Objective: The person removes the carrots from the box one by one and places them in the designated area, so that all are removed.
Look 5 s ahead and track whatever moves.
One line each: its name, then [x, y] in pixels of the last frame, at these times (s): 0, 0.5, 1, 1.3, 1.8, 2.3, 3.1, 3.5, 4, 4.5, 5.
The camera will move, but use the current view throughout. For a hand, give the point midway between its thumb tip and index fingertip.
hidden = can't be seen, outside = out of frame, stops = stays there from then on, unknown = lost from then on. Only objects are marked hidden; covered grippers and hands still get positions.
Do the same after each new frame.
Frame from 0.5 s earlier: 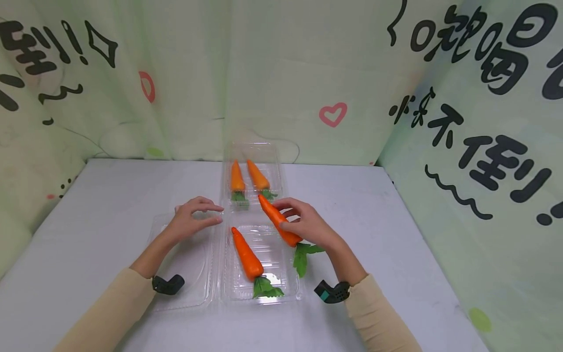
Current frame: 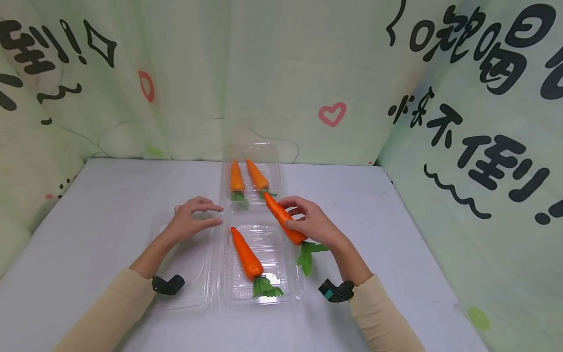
orange carrot with green leaves: [289, 223] [292, 224] [295, 225] [296, 224] [298, 224] [300, 224] [304, 224] stops

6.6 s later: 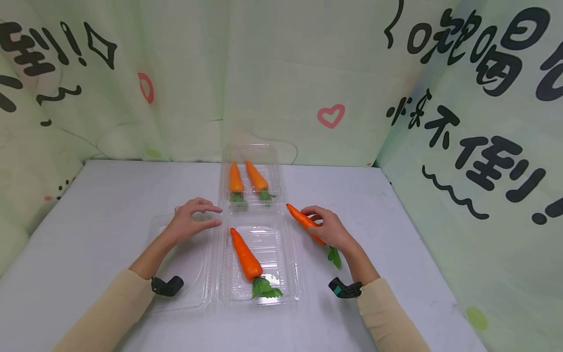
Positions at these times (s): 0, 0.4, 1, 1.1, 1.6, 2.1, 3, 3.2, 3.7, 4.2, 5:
orange carrot with green leaves: [310, 226] [309, 228] [309, 230] [309, 230] [311, 231] [314, 231] [316, 230] [318, 232] [322, 237] [324, 241] [324, 244]
right hand: [311, 219] [308, 220] [311, 221] [312, 221] [316, 224] [319, 228] [322, 229] [324, 230] [329, 234] stops

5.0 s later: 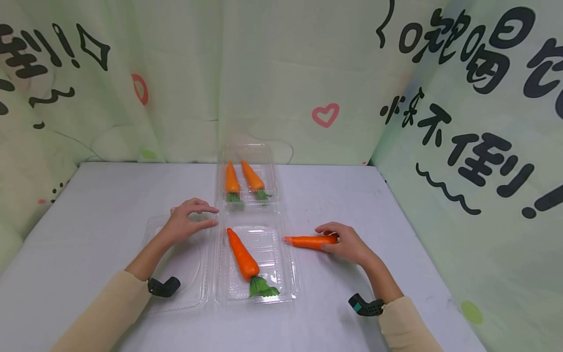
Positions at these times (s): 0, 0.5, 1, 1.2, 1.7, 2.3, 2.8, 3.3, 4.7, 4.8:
right hand: [324, 237] [322, 229] [314, 226] [312, 224] [306, 222] [301, 222] [297, 221] [293, 223] [279, 227] [277, 227]

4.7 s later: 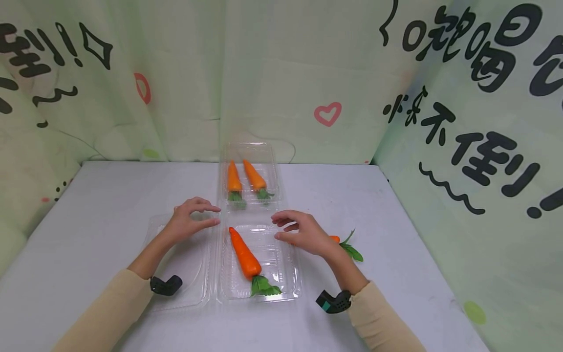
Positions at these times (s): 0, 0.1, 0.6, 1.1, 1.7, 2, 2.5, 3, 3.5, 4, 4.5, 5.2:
right hand: [281, 226] [279, 226] [273, 229] [269, 233] [265, 237] [264, 240] [261, 243] [259, 246] [256, 248] [253, 252] stops

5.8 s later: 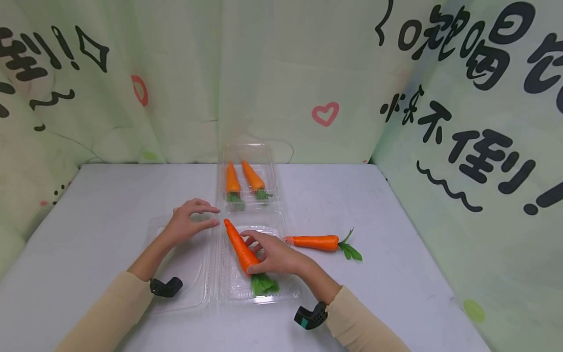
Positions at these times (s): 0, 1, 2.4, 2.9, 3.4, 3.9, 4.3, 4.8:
orange carrot with green leaves: [245, 255] [245, 254] [252, 240] [253, 237] [257, 231] [263, 227] [270, 225] [278, 222]
right hand: [250, 251] [251, 253] [260, 238] [261, 236] [265, 230] [270, 226] [278, 223] [286, 219]

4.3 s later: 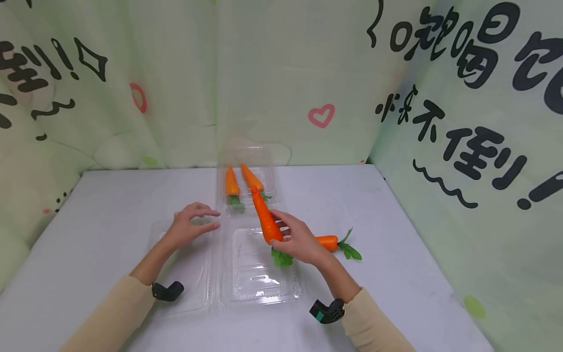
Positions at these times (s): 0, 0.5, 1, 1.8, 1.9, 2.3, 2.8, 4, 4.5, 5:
orange carrot with green leaves: [269, 227] [277, 223] [283, 218] [288, 218] [288, 218] [291, 217] [292, 217] [299, 216] [302, 216] [304, 216]
right hand: [277, 224] [284, 220] [289, 217] [294, 216] [295, 216] [296, 215] [299, 215] [305, 216] [308, 215] [310, 215]

